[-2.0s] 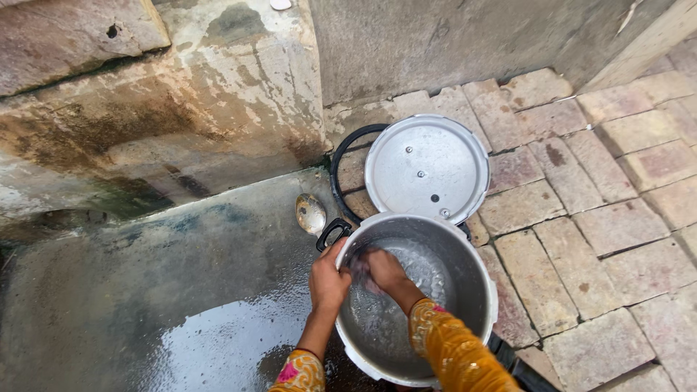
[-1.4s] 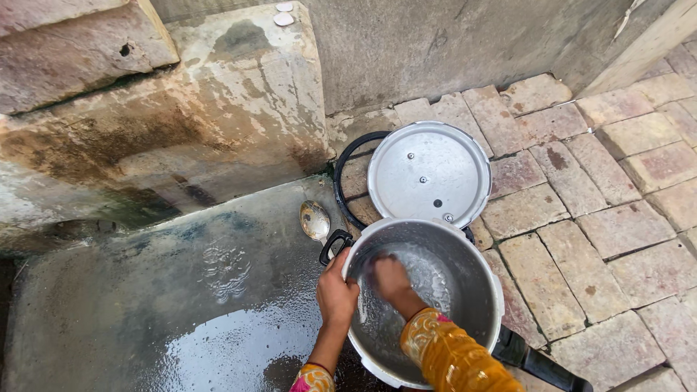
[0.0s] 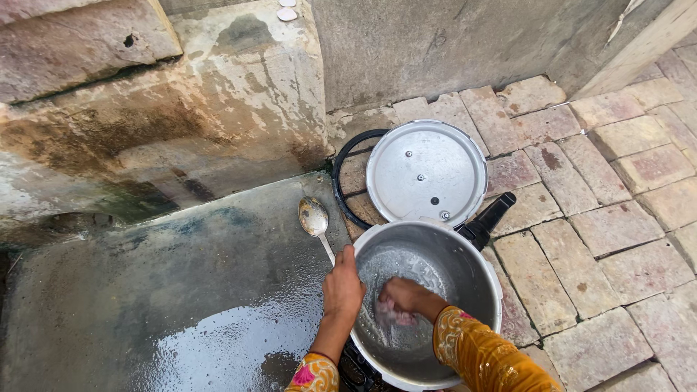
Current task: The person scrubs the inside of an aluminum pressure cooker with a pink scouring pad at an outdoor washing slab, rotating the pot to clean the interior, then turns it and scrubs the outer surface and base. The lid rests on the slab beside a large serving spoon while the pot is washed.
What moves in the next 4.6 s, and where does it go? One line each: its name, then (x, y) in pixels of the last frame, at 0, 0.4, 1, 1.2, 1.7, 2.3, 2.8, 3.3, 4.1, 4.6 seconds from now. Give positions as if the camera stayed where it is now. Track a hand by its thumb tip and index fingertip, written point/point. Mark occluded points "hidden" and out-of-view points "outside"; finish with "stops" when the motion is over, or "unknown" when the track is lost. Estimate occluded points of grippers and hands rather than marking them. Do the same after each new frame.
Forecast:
aluminum pressure cooker pot: (423, 305) (424, 297) (429, 305) (424, 304) (420, 297) (425, 302) (427, 303) (421, 305) (427, 298) (439, 281)
pink scouring pad: (392, 311) (369, 318) (380, 336) (418, 334) hidden hidden hidden hidden (402, 358) (379, 296)
left hand: (356, 283)/(350, 257) (358, 283)/(346, 258) (360, 284)/(350, 262) (360, 277)/(355, 257) (394, 278)/(403, 257) (399, 284)/(416, 261) (399, 277)/(416, 259) (399, 266)/(417, 248) (407, 255)/(421, 234) (377, 263)/(360, 233)
right hand: (396, 301)/(387, 302) (377, 304)/(374, 300) (374, 330)/(373, 322) (413, 329)/(409, 320) (355, 311)/(361, 294) (381, 311)/(379, 304) (356, 309)/(362, 293) (356, 311)/(354, 314) (388, 378)/(380, 332) (352, 301)/(363, 272)

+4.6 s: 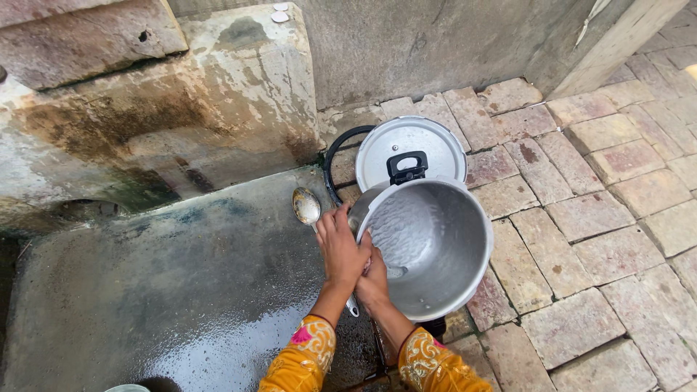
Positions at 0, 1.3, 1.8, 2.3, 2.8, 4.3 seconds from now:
aluminum pressure cooker pot: (420, 248) (408, 264) (410, 264) (405, 268) (411, 269) (408, 262)
pink scouring pad: (367, 265) (423, 255) (372, 297) (368, 295) (364, 292) (376, 293)
left hand: (365, 233)/(350, 205) (398, 234)/(423, 205) (394, 230)/(421, 211) (392, 231)/(421, 210) (392, 233)/(421, 205) (381, 234)/(408, 204)
right hand: (343, 269)/(353, 245) (424, 277)/(413, 262) (376, 291)/(375, 276) (355, 288)/(352, 281) (372, 297)/(371, 279) (371, 286)/(371, 268)

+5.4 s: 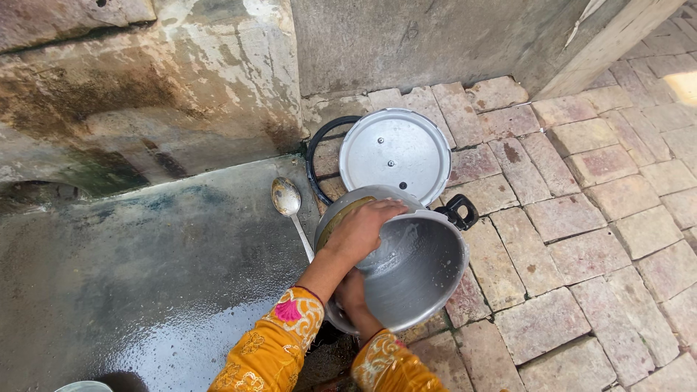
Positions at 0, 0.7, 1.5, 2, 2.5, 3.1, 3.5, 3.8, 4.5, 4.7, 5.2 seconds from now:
aluminum pressure cooker pot: (393, 259) (390, 263) (392, 262) (391, 261) (387, 261) (413, 265) (410, 266) (408, 258) (408, 256) (412, 259) (419, 260)
pink scouring pad: hidden (397, 260) (377, 286) (381, 301) (386, 318) (375, 315) (378, 306) (346, 307) (306, 268) (305, 259) (308, 267)
left hand: (371, 231)/(404, 206) (369, 233)/(400, 204) (369, 232)/(400, 204) (360, 229)/(395, 199) (362, 226)/(391, 201) (332, 289)/(309, 280) (268, 254)/(277, 268) (263, 256)/(279, 271) (263, 263)/(276, 274) (261, 257)/(285, 269) (251, 267)/(280, 263)
right hand: (335, 276)/(338, 268) (391, 283)/(386, 267) (376, 286)/(379, 270) (407, 275)/(408, 267) (384, 333)/(371, 306) (381, 329)/(371, 302) (381, 321)/(378, 299) (343, 306)/(344, 287) (306, 268)/(308, 255) (305, 264)/(306, 249) (258, 264)/(267, 263)

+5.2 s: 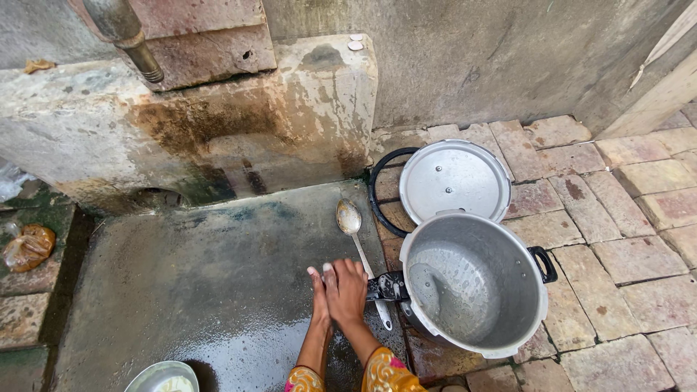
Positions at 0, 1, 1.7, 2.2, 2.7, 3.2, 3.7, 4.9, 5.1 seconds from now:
aluminum pressure cooker pot: (473, 284) (465, 283) (459, 287) (459, 292) (455, 290) (441, 288) (448, 305) (452, 269) (456, 269)
pink scouring pad: (368, 275) (372, 290) (483, 286) (532, 304) (535, 315) (542, 300) (573, 306) (474, 248) (498, 235)
left hand: (311, 272)/(334, 273) (338, 277)/(340, 288) (381, 295)/(357, 303) (405, 292)/(390, 273) (397, 283)/(391, 266) (435, 321)/(424, 293) (443, 358)/(433, 350) (430, 232)/(422, 241) (431, 230)/(425, 236)
right hand: (324, 267)/(331, 268) (380, 304)/(375, 284) (492, 268)/(495, 267) (545, 282)/(548, 281) (549, 294)/(554, 297) (551, 281)/(543, 287) (576, 288)/(561, 280) (472, 234)/(484, 233) (502, 221)/(509, 222)

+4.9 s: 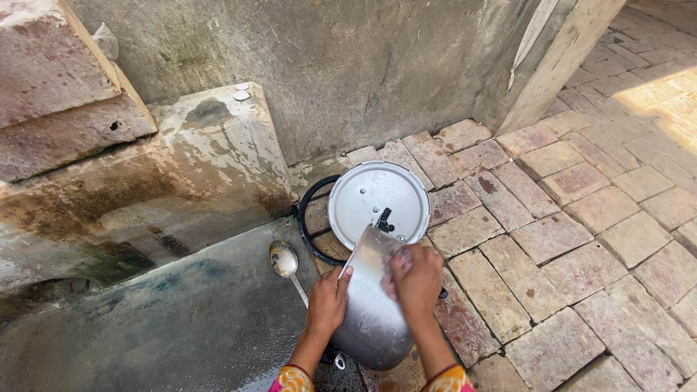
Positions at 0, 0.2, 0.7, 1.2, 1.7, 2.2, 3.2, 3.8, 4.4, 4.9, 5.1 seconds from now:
pink scouring pad: (396, 272) (417, 253) (378, 253) (347, 303) (368, 261) (382, 244) (370, 318) (424, 257) (392, 252) (364, 292) (371, 276)
left hand: (349, 268)/(348, 277) (349, 267)/(348, 272) (339, 261)/(346, 275) (336, 261)/(348, 282) (337, 261)/(343, 287) (342, 262)/(349, 277) (352, 248)/(352, 257) (354, 247)/(355, 258) (355, 253)/(354, 261) (353, 261)/(345, 264) (346, 309)/(330, 293)
right hand: (391, 259)/(403, 255) (416, 239)/(424, 238) (381, 243)/(385, 238) (344, 292)/(349, 280) (367, 247)/(370, 240) (378, 226)/(382, 223) (373, 312)/(382, 294) (423, 250)/(427, 244) (391, 243)/(400, 236) (362, 282)/(373, 262) (369, 268)/(380, 250)

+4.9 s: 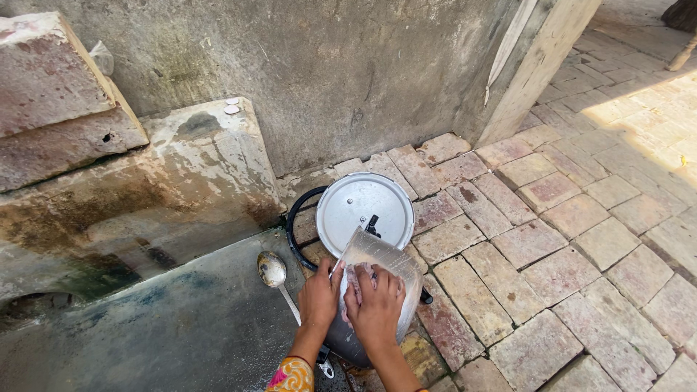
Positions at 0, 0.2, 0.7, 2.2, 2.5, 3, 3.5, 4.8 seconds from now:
aluminum pressure cooker pot: (370, 296) (372, 295) (368, 295) (373, 316) (385, 310) (367, 325) (374, 322) (375, 299)
pink scouring pad: (352, 296) (358, 280) (360, 276) (387, 275) (407, 271) (373, 294) hidden (386, 256)
left hand: (341, 268)/(333, 271) (335, 315)/(319, 299) (336, 356)/(309, 328) (374, 264)/(339, 272) (348, 304)/(352, 317) (333, 294)/(337, 307) (334, 289)/(336, 298) (347, 280)/(344, 276)
right hand: (350, 286)/(360, 267) (356, 272)/(366, 255) (360, 271)/(369, 254) (391, 268)/(397, 257) (414, 261)/(420, 253) (376, 280)/(375, 271) (346, 262)/(348, 258) (390, 244)/(389, 235)

